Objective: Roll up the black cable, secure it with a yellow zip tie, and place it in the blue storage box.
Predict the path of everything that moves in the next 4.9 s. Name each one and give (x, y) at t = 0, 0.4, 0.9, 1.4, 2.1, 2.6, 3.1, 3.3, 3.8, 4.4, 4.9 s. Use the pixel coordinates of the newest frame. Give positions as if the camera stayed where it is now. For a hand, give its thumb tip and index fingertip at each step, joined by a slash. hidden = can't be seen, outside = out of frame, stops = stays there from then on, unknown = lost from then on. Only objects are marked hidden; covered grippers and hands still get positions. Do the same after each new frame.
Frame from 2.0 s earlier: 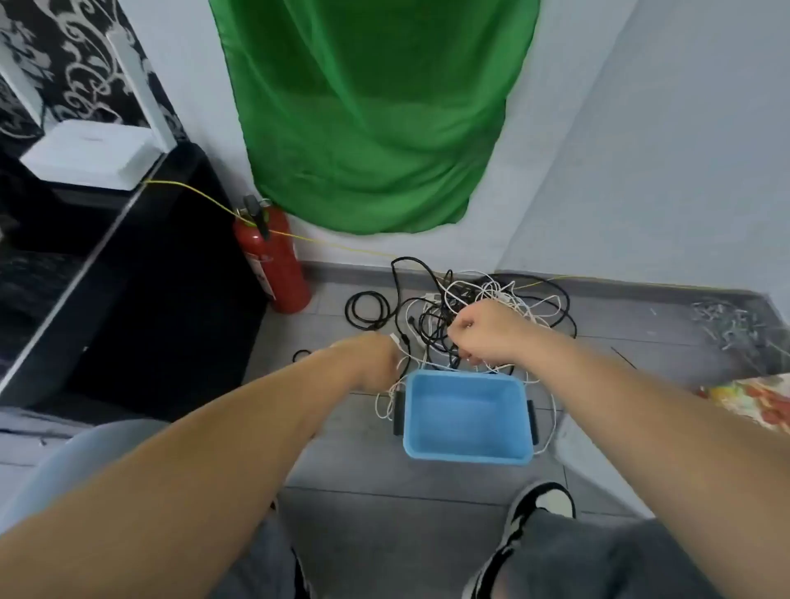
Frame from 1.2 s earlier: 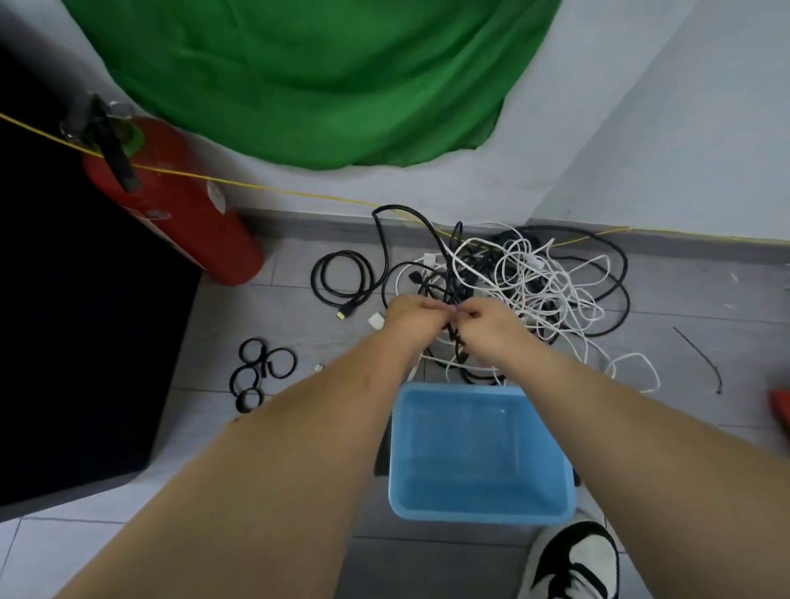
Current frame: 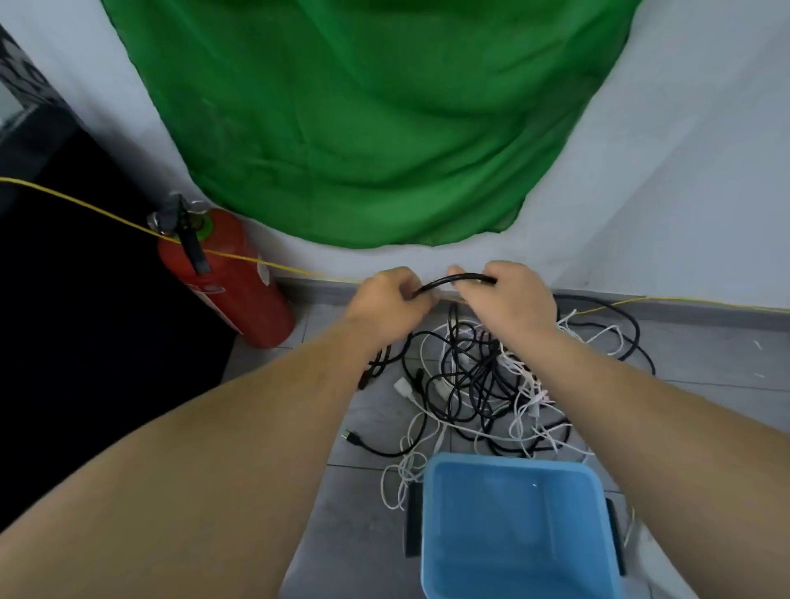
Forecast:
black HDMI cable: (449, 279) (548, 166) (528, 296) (511, 257) (566, 315) (504, 32) (618, 281) (626, 45) outside (548, 417) (604, 432)
left hand: (436, 293)/(417, 295) (496, 270)/(477, 291) (587, 196)/(601, 259) (336, 52)/(377, 89) (554, 362)/(670, 236) (210, 104)/(256, 197) (571, 298)/(540, 308) (455, 29)/(450, 76) (220, 27)/(272, 123) (445, 517)/(459, 491) (461, 460)/(451, 445)
right hand: (452, 266)/(490, 300) (597, 105)/(653, 154) (579, 463)/(590, 441) (591, 377)/(607, 459) (591, 325)/(579, 381) (672, 311)/(685, 452) (634, 328)/(711, 352) (786, 205)/(774, 352) (614, 281)/(613, 448) outside/(770, 250) (656, 268)/(592, 305)

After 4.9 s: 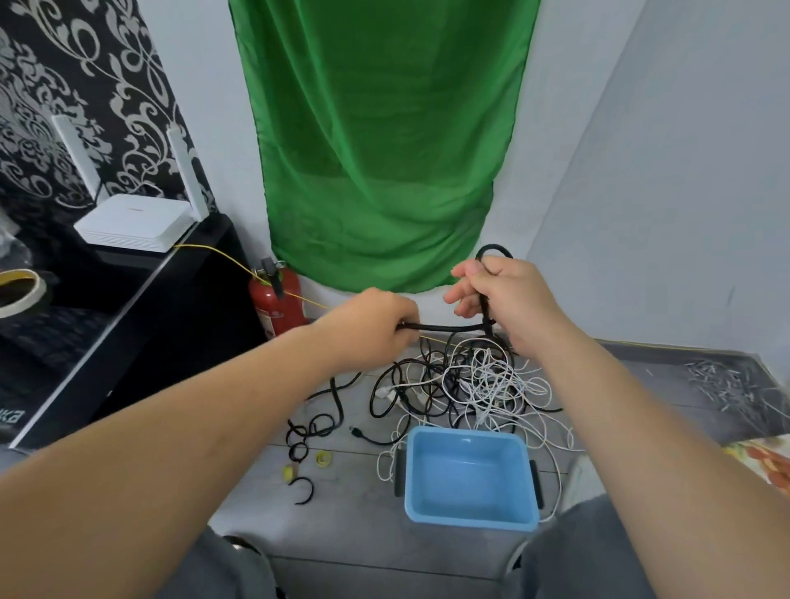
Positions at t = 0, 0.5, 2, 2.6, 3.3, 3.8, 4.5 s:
black HDMI cable: (463, 327) (451, 295) (464, 294) (493, 274) (515, 263) (452, 295) (486, 270)
left hand: (413, 330)/(411, 333) (433, 249)/(418, 245) (446, 262)/(443, 265) (458, 331)/(462, 326) (481, 314)/(476, 320) (424, 260)/(423, 268) (437, 256)/(442, 272)
right hand: (467, 270)/(453, 282) (448, 275)/(432, 321) (470, 269)/(475, 306) (532, 250)/(529, 271) (486, 266)/(490, 291) (454, 272)/(461, 306) (523, 233)/(530, 267)

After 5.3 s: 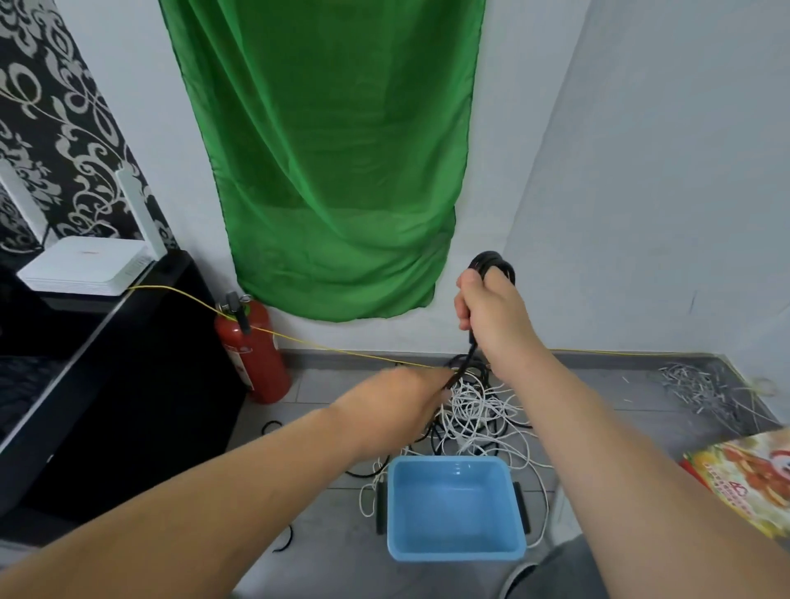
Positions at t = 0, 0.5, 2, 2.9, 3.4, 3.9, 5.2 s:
black HDMI cable: (489, 272) (437, 317) (499, 304) (475, 302) (496, 277) (454, 316) (461, 335)
left hand: (445, 391)/(441, 390) (416, 300)/(406, 296) (436, 262)/(426, 292) (438, 369)/(438, 368) (427, 411)/(443, 392) (382, 307)/(376, 316) (433, 327)/(453, 275)
right hand: (469, 276)/(462, 295) (421, 288)/(429, 327) (509, 277)/(511, 315) (511, 275)/(505, 290) (487, 253)/(474, 282) (427, 320)/(447, 345) (466, 295)/(485, 330)

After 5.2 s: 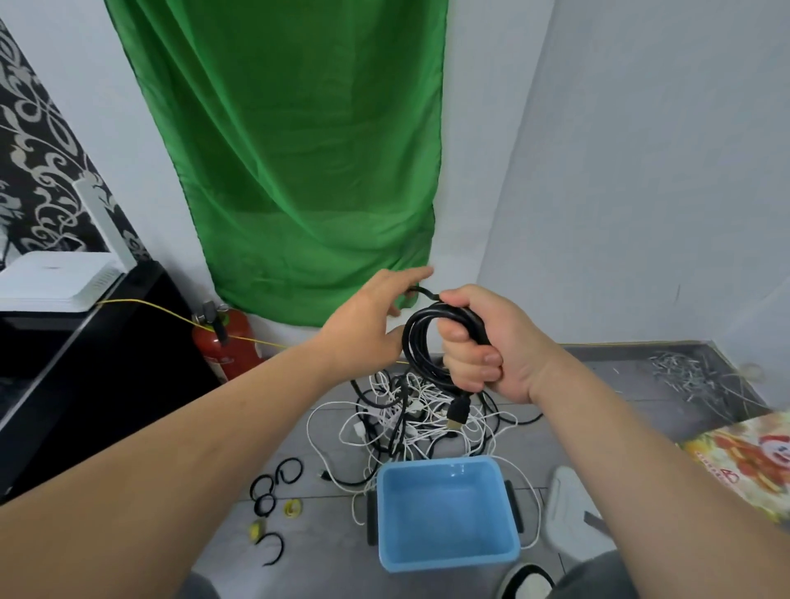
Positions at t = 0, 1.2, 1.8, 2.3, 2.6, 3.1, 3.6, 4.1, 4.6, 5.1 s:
black HDMI cable: (438, 340) (459, 293) (441, 267) (442, 324) (438, 352) (453, 302) (450, 267) (466, 303) (519, 286) (467, 289)
left hand: (411, 331)/(429, 277) (411, 330)/(418, 344) (414, 357)/(414, 361) (364, 317)/(373, 311) (410, 321)/(374, 364) (417, 242)/(411, 281) (423, 231)/(429, 225) (409, 352)/(410, 362) (413, 379)/(396, 398) (390, 386)/(384, 398)
right hand: (441, 298)/(460, 335) (509, 240)/(497, 293) (395, 289)/(421, 296) (424, 336)/(440, 356) (409, 351)/(432, 369) (451, 280)/(477, 326) (455, 271)/(463, 324) (496, 255)/(496, 294) (567, 228)/(539, 271) (481, 249)/(485, 271)

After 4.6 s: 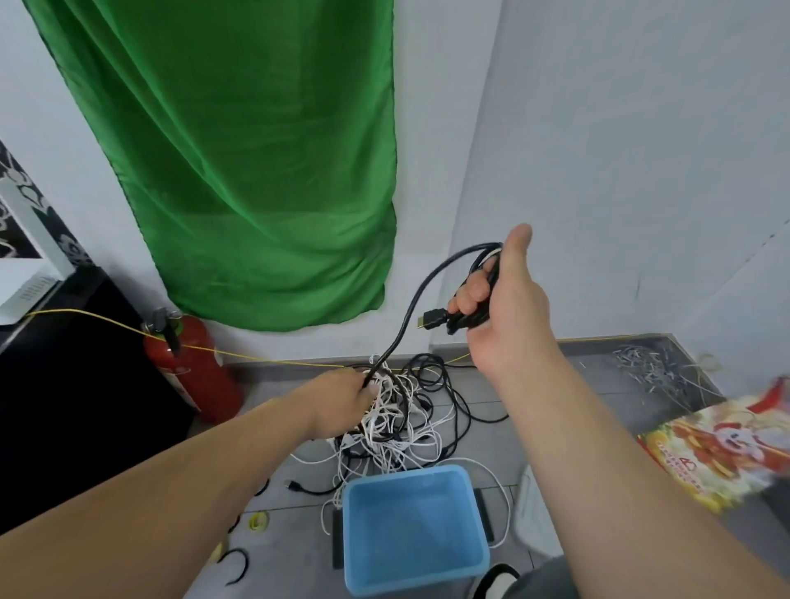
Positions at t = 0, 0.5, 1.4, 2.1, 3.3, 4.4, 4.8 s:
black HDMI cable: (475, 287) (423, 291) (505, 251) (382, 353) (420, 277) (363, 344) (397, 294)
left hand: (373, 384)/(357, 404) (350, 392)/(343, 405) (380, 404)/(370, 413) (322, 274)/(315, 279) (362, 408)/(351, 417) (335, 291)/(342, 312) (354, 407)/(363, 404)
right hand: (517, 228)/(491, 272) (432, 250)/(435, 273) (465, 226)/(468, 257) (359, 307)/(373, 354) (367, 278)/(400, 291) (352, 293)/(356, 326) (417, 238)/(410, 269)

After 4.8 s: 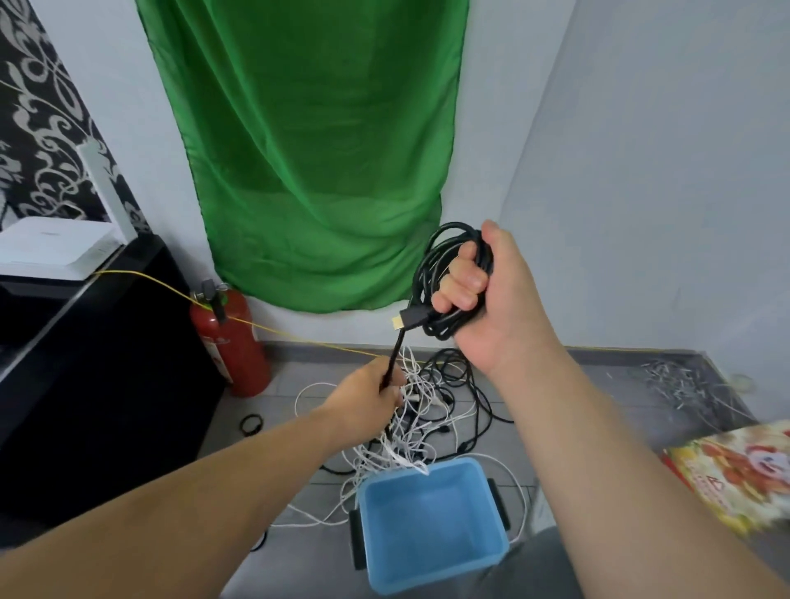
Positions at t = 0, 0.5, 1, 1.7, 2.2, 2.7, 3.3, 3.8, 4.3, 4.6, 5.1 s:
black HDMI cable: (449, 278) (507, 272) (508, 257) (355, 374) (337, 386) (344, 360) (311, 419) (284, 457) (313, 463) (318, 451) (314, 461)
left hand: (393, 386)/(403, 384) (409, 328)/(409, 336) (396, 384)/(396, 386) (305, 317)/(297, 315) (301, 329)/(304, 319) (299, 317)/(323, 338) (303, 407)/(305, 406) (277, 449)/(272, 445) (273, 510)/(268, 523) (253, 528)/(250, 531) (248, 532)/(250, 513)
right hand: (479, 223)/(473, 251) (534, 223)/(518, 250) (457, 232)/(477, 267) (333, 316)/(350, 382) (317, 334)/(333, 379) (334, 298)/(339, 349) (280, 365)/(285, 408) (231, 415)/(284, 424) (286, 430)/(305, 417) (295, 423)/(314, 412) (294, 434)/(307, 434)

